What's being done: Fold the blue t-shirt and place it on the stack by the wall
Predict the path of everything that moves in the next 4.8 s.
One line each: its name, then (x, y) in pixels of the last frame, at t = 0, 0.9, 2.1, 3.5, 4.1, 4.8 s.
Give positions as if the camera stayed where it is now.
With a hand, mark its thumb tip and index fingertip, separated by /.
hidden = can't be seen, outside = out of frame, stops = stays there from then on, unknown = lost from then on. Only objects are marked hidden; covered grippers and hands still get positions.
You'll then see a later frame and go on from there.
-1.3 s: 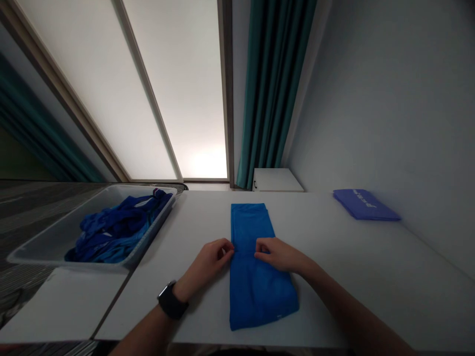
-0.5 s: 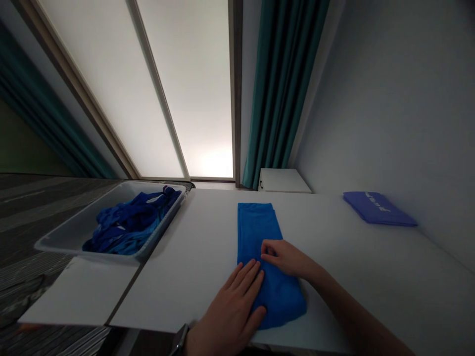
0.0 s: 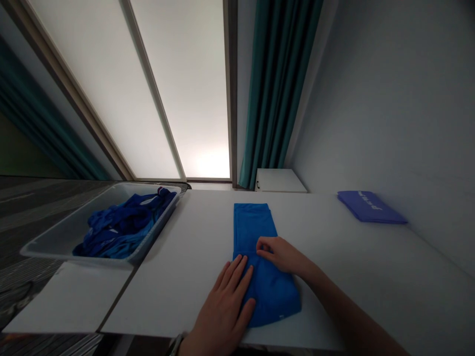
bright blue t-shirt with white marathon print: (260, 258) (261, 258) (261, 257) (262, 243) stops
left hand: (252, 300)/(257, 267) (251, 295)/(254, 263) (273, 304)/(276, 267) (276, 263)/(272, 250) (277, 271)/(272, 249) (278, 276)/(273, 250)
right hand: (258, 252)/(258, 254) (284, 246)/(280, 249) (278, 252)/(277, 252) (292, 269)/(284, 256) (290, 274)/(282, 260) (289, 276)/(277, 256)

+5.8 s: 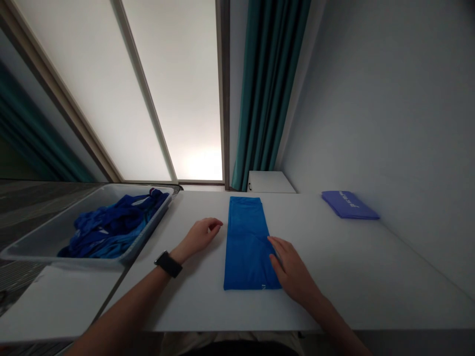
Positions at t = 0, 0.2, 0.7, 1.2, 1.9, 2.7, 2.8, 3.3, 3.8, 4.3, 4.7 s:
left hand: (221, 227)/(224, 227) (230, 227)/(231, 232) (233, 236)/(233, 238) (233, 232)/(234, 233) (232, 231)/(233, 233) (229, 242)/(230, 228) (231, 253)/(233, 232) (234, 271)/(238, 244) (244, 269)/(246, 240) unknown
right hand: (272, 254)/(265, 238) (268, 232)/(262, 231) (262, 235)/(261, 237) (265, 232)/(261, 234) (264, 228)/(260, 225) (234, 260)/(234, 236) (234, 259)/(234, 236) (235, 258)/(234, 237) (259, 250)/(255, 232) (254, 257)/(253, 237) (253, 258)/(252, 237)

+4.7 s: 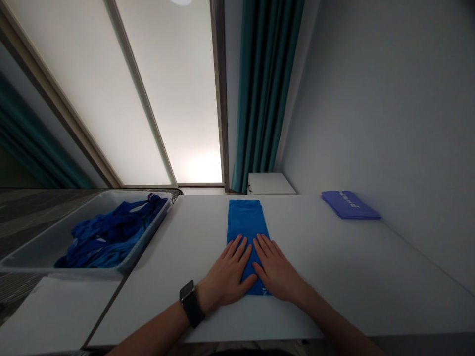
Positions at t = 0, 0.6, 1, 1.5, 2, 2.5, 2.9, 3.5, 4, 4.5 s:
bright blue t-shirt with white marathon print: (249, 245) (249, 245) (250, 244) (250, 245) (249, 243) (249, 251) (253, 267) (250, 250) stops
left hand: (256, 277)/(255, 245) (231, 264)/(239, 240) (237, 302)/(248, 280) (239, 290)/(249, 283) (240, 281)/(248, 275) (230, 297)/(245, 263) (229, 300)/(241, 276) (229, 266)/(224, 241) (231, 260)/(230, 247) (232, 223)/(231, 229)
right hand: (253, 262)/(253, 241) (259, 298)/(251, 257) (266, 295)/(259, 286) (270, 290)/(263, 288) (265, 285)/(253, 272) (271, 292)/(251, 280) (271, 301)/(260, 305) (246, 228)/(247, 230) (249, 224)/(250, 227) (256, 219)/(256, 226)

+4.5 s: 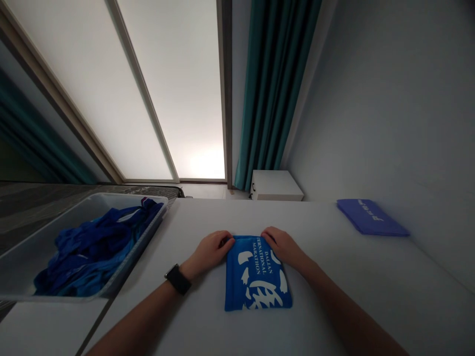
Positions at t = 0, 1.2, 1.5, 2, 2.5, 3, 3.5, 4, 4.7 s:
left hand: (235, 239)/(233, 244) (233, 234)/(235, 238) (233, 233)/(236, 239) (233, 233)/(235, 240) (243, 268)/(247, 242) (247, 280)/(246, 245) (231, 254)/(233, 229) (228, 237)/(235, 230) (231, 238)/(235, 237)
right hand: (263, 233)/(262, 240) (262, 232)/(261, 239) (268, 229)/(263, 232) (234, 275)/(236, 240) (240, 270)/(239, 241) (250, 257)/(248, 236) (266, 244)/(262, 228) (278, 236)/(270, 226) (272, 302)/(264, 294)

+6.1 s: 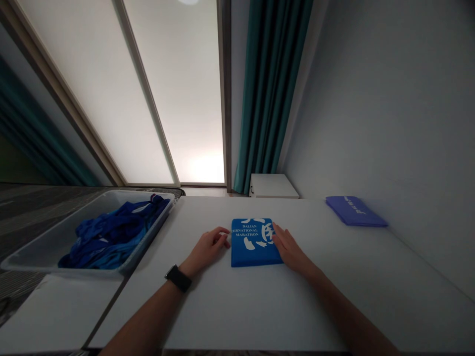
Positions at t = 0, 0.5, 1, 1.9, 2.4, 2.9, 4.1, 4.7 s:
left hand: (228, 235)/(231, 236) (239, 267)/(241, 259) (236, 263)/(236, 266) (245, 241)/(248, 229) (280, 250)/(274, 227) stops
right hand: (273, 234)/(271, 223) (285, 240)/(280, 243) (286, 263)/(283, 257) (297, 228)/(287, 223) (286, 216)/(273, 209) (281, 215)/(271, 209) (291, 224)/(277, 216) (288, 221)/(276, 214)

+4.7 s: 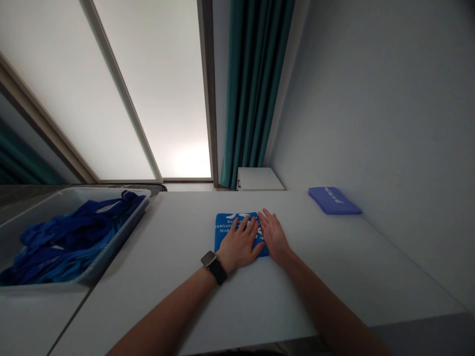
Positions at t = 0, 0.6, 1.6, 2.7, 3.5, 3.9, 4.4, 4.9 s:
left hand: (265, 244)/(260, 224) (264, 243)/(260, 225) (262, 234)/(258, 219) (261, 233)/(261, 217) (264, 237)/(260, 218) (268, 239)/(261, 218) (268, 236)/(260, 218) (210, 209)/(215, 204)
right hand: (272, 214)/(262, 207) (270, 208)/(264, 203) (265, 214)/(260, 207) (265, 231)/(257, 217) (273, 247)/(260, 232) (272, 264)/(264, 244) (277, 262)/(264, 243) (247, 237)/(243, 222)

